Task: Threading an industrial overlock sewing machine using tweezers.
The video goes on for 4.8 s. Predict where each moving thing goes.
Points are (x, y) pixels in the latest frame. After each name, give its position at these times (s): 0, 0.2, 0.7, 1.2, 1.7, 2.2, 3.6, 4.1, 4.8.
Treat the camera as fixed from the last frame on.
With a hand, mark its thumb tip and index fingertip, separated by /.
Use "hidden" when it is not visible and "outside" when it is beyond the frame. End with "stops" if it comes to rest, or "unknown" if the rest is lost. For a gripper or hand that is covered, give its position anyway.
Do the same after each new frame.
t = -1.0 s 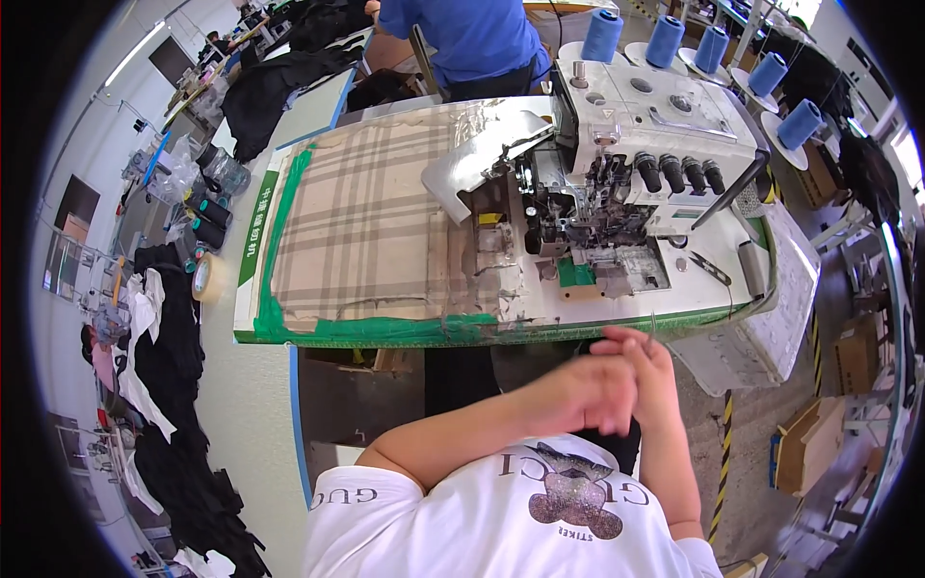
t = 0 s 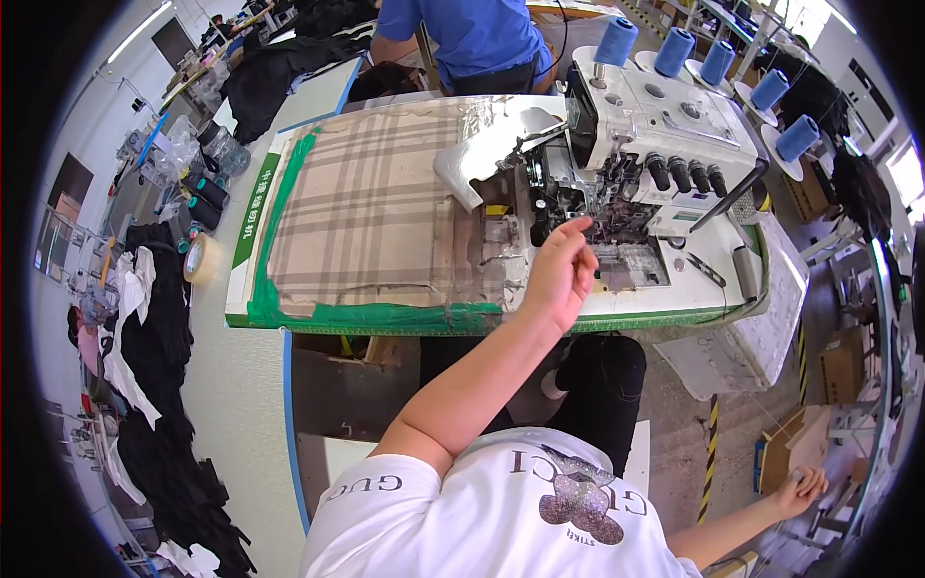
black thread snips: (705, 269) (705, 269) (705, 269) (705, 269) (705, 269) (705, 269) (677, 312) (583, 331) (606, 309)
silver metal tweezers: (741, 420) (752, 433) (714, 355) (680, 428) (596, 355) (539, 410) hidden (601, 357) (623, 318)
thin blue thread strand: hidden hidden (632, 369) (608, 352) (563, 386) (553, 337) hidden (572, 344) hidden
left hand: (582, 234)/(591, 229) (617, 300)/(633, 302) (599, 384)/(611, 383) (552, 252)/(569, 252) (534, 400)/(544, 394) (550, 279)/(544, 267) (563, 335)/(561, 275) (572, 342)/(570, 280) (567, 366)/(570, 318)
right hand: (828, 481)/(822, 488) (790, 415)/(793, 414) (683, 366)/(680, 364) (668, 442)/(652, 431) (585, 325)/(565, 320) (551, 411)/(542, 402) (677, 324)/(680, 316) (600, 349)/(600, 327) (597, 321)/(591, 321)

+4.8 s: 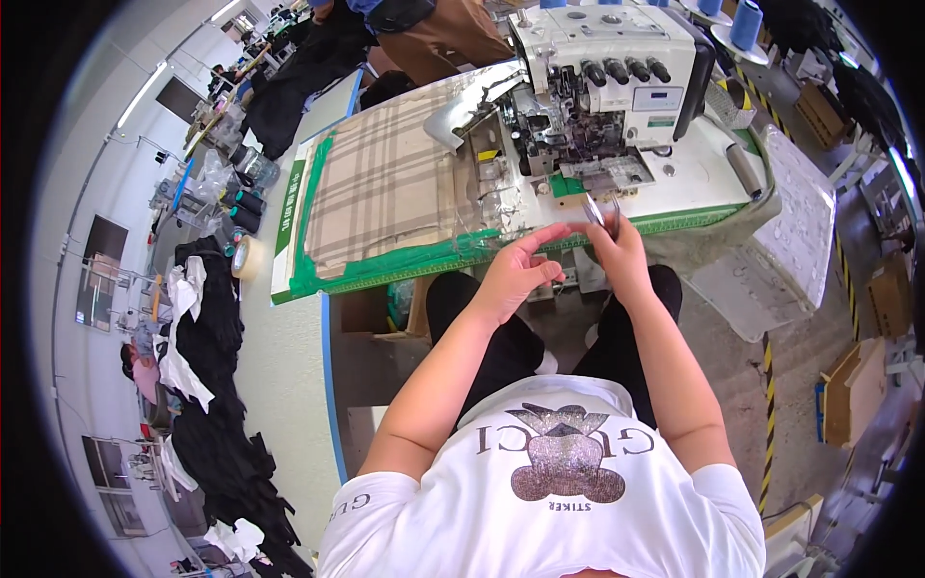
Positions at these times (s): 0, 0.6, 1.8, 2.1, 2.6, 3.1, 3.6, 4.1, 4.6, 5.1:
black thread snips: (594, 212) (586, 240) (600, 218) (580, 203) (683, 187) stops
silver metal tweezers: (616, 221) (610, 240) (621, 229) (600, 200) (700, 201) (723, 181) (742, 156) (746, 165) (733, 174) (732, 143)
thin blue thread strand: hidden hidden hidden (560, 187) (539, 161) (518, 136) (515, 102) hidden hidden hidden
left hand: (562, 266)/(562, 227) (539, 230)/(550, 215) (553, 182)/(554, 178) (552, 186)/(552, 183) (539, 180)/(540, 178) (511, 144)/(508, 141) (507, 106)/(503, 104) (518, 123)/(512, 121) stops
right hand: (590, 227)/(586, 230) (575, 254)/(587, 246) (595, 234)/(608, 221) (581, 211)/(595, 205) (680, 196)/(689, 197) (714, 180)/(724, 177) (750, 104)/(740, 109) (752, 109)/(744, 107) (741, 125)/(739, 119) (734, 161)/(741, 135)

